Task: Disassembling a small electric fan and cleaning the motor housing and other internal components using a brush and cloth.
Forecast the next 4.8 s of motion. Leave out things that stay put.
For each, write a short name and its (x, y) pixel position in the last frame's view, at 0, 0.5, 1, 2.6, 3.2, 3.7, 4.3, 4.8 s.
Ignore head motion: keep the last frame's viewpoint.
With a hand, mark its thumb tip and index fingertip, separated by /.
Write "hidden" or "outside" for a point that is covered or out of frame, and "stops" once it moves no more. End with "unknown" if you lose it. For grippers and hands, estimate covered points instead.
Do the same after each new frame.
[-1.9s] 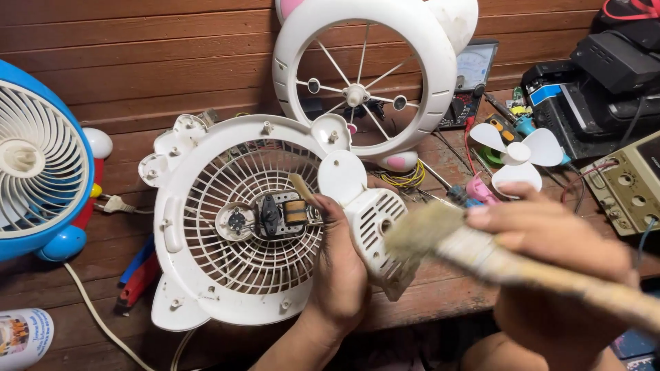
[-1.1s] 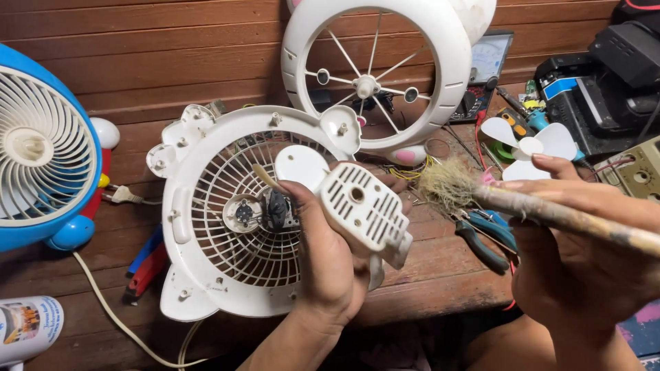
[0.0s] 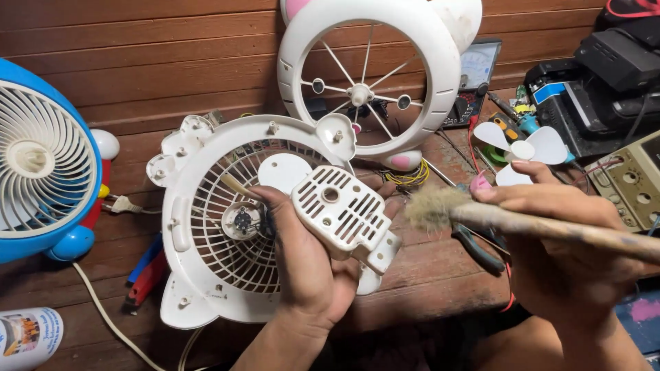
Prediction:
white slotted motor cover: (336, 206) (368, 219) (448, 295) (401, 244) (378, 229) (389, 240) (401, 249) (402, 247)
wooden-handled paintbrush: (510, 222) (534, 173) (514, 193) (476, 199) stops
pink cloth: hidden hidden hidden outside (422, 342) (485, 349) (419, 324) (419, 322)
left hand: (256, 194)/(359, 178) (297, 190)/(384, 181) (429, 254)/(471, 254) (380, 208)/(389, 171) (367, 212)/(348, 172) (394, 231)/(373, 190) (408, 246)/(393, 208) (417, 223)/(392, 206)
right hand: (499, 221)/(493, 217) (516, 189)/(524, 163) (518, 202)/(516, 186) outside (447, 364)/(438, 326) (507, 359)/(489, 301) (414, 298)/(413, 213) (425, 297)/(417, 217)

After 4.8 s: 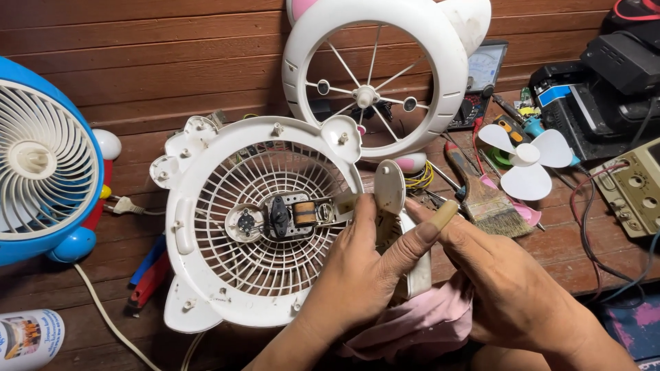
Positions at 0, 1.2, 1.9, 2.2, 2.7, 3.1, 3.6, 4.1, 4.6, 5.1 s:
white slotted motor cover: (410, 247) (414, 230) (420, 238) (411, 257) (418, 246) (417, 233) (418, 233) (411, 229) (380, 243) (347, 218)
pink cloth: (428, 322) (444, 287) (439, 299) (429, 326) (445, 311) (442, 288) (443, 286) (436, 285) (413, 326) (446, 282)
left hand: (428, 224)/(399, 206) (410, 237)/(399, 248) (404, 238)/(407, 246) (389, 220)/(383, 180) (400, 232)/(395, 195) (413, 238)/(405, 244) (412, 241)/(401, 250) (407, 238)/(400, 233) (344, 195)/(385, 203) (293, 181)/(361, 167)
right hand: (433, 298)/(426, 217) (434, 276)/(428, 228) (432, 294)/(431, 241) (416, 351)/(415, 223) (429, 330)/(421, 231) (431, 271)/(430, 243) (428, 269)/(432, 250) (423, 264)/(427, 247) (413, 329)/(410, 209) (419, 266)/(421, 249)

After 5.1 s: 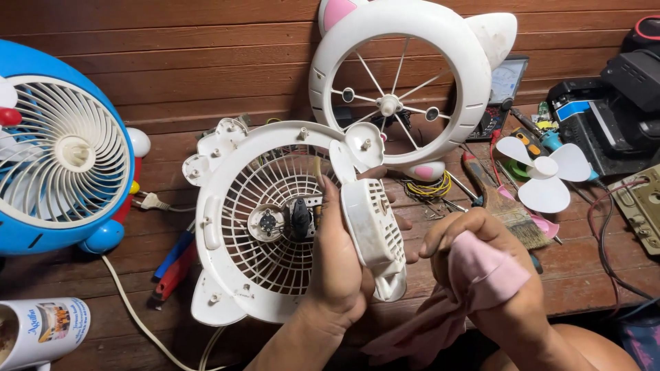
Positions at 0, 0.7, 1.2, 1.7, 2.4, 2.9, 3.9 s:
white slotted motor cover: (371, 221) (389, 224) (397, 234) (405, 237) (398, 239) (398, 240) (414, 226)
pink cloth: (472, 283) (426, 304) (415, 306) (418, 311) (417, 312) (417, 308) (421, 286)
left hand: (321, 182)/(385, 172) (352, 184)/(405, 161) (373, 198)/(420, 186) (378, 198)/(425, 196) (368, 199)/(421, 197) (367, 201)/(405, 184) (385, 220)/(425, 199)
right hand: (445, 268)/(447, 251) (401, 281)/(424, 197) (386, 295)/(421, 212) (397, 304)/(416, 211) (396, 300)/(411, 214) (393, 295)/(410, 212) (397, 257)/(414, 220)

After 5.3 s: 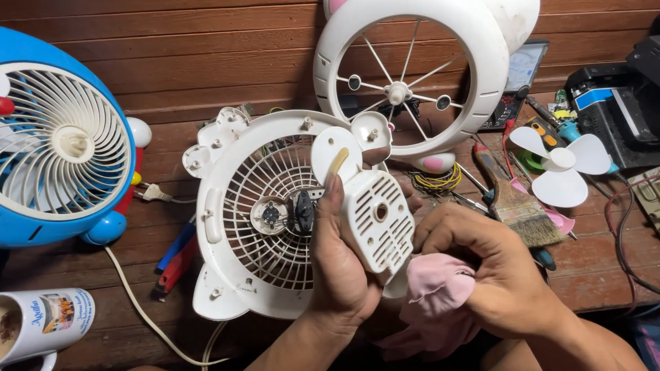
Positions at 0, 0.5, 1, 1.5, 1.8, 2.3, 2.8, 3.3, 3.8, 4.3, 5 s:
white slotted motor cover: (373, 216) (395, 227) (390, 227) (391, 227) (400, 232) (396, 232) (350, 208) (382, 223) stops
pink cloth: (437, 297) (421, 303) (417, 302) (418, 302) (424, 298) (421, 302) (467, 277) (429, 301) (419, 298) stops
left hand: (332, 181)/(382, 162) (368, 203)/(403, 178) (363, 200)/(403, 173) (370, 204)/(410, 177) (378, 211)/(419, 176) (376, 210)/(416, 177) (302, 178)/(355, 149) (341, 190)/(395, 163) (342, 212)/(395, 172) (347, 212)/(398, 171) (342, 208)/(394, 170)
right hand: (430, 275)/(437, 268) (404, 282)/(412, 285) (410, 278)/(407, 281) (411, 280)/(414, 287) (409, 273)/(413, 281) (405, 280)/(413, 285) (482, 224)/(460, 232) (401, 274)/(428, 276) (391, 275)/(428, 279) stops

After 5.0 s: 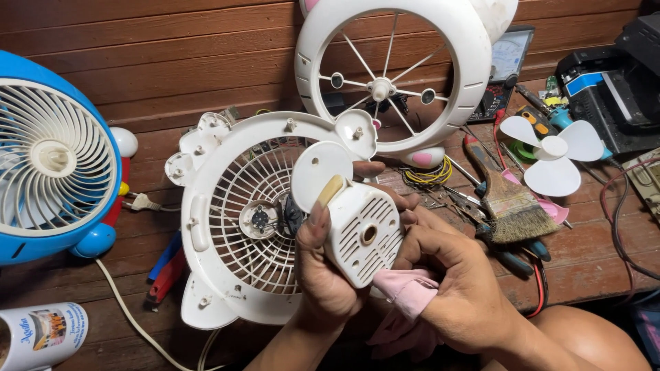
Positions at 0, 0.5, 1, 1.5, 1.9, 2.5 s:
pink cloth: (406, 300) (408, 298) (407, 299) (405, 300) (420, 281) (417, 284)
left hand: (321, 214)/(375, 171) (325, 215)/(377, 171) (326, 216)/(377, 172) (320, 211)/(373, 170) (336, 182)/(394, 166) (345, 186)/(400, 172)
right hand: (380, 277)/(414, 281) (383, 274)/(415, 280) (380, 279)/(413, 280) (380, 280)/(416, 281) (396, 255)/(430, 263) (393, 258)/(430, 266)

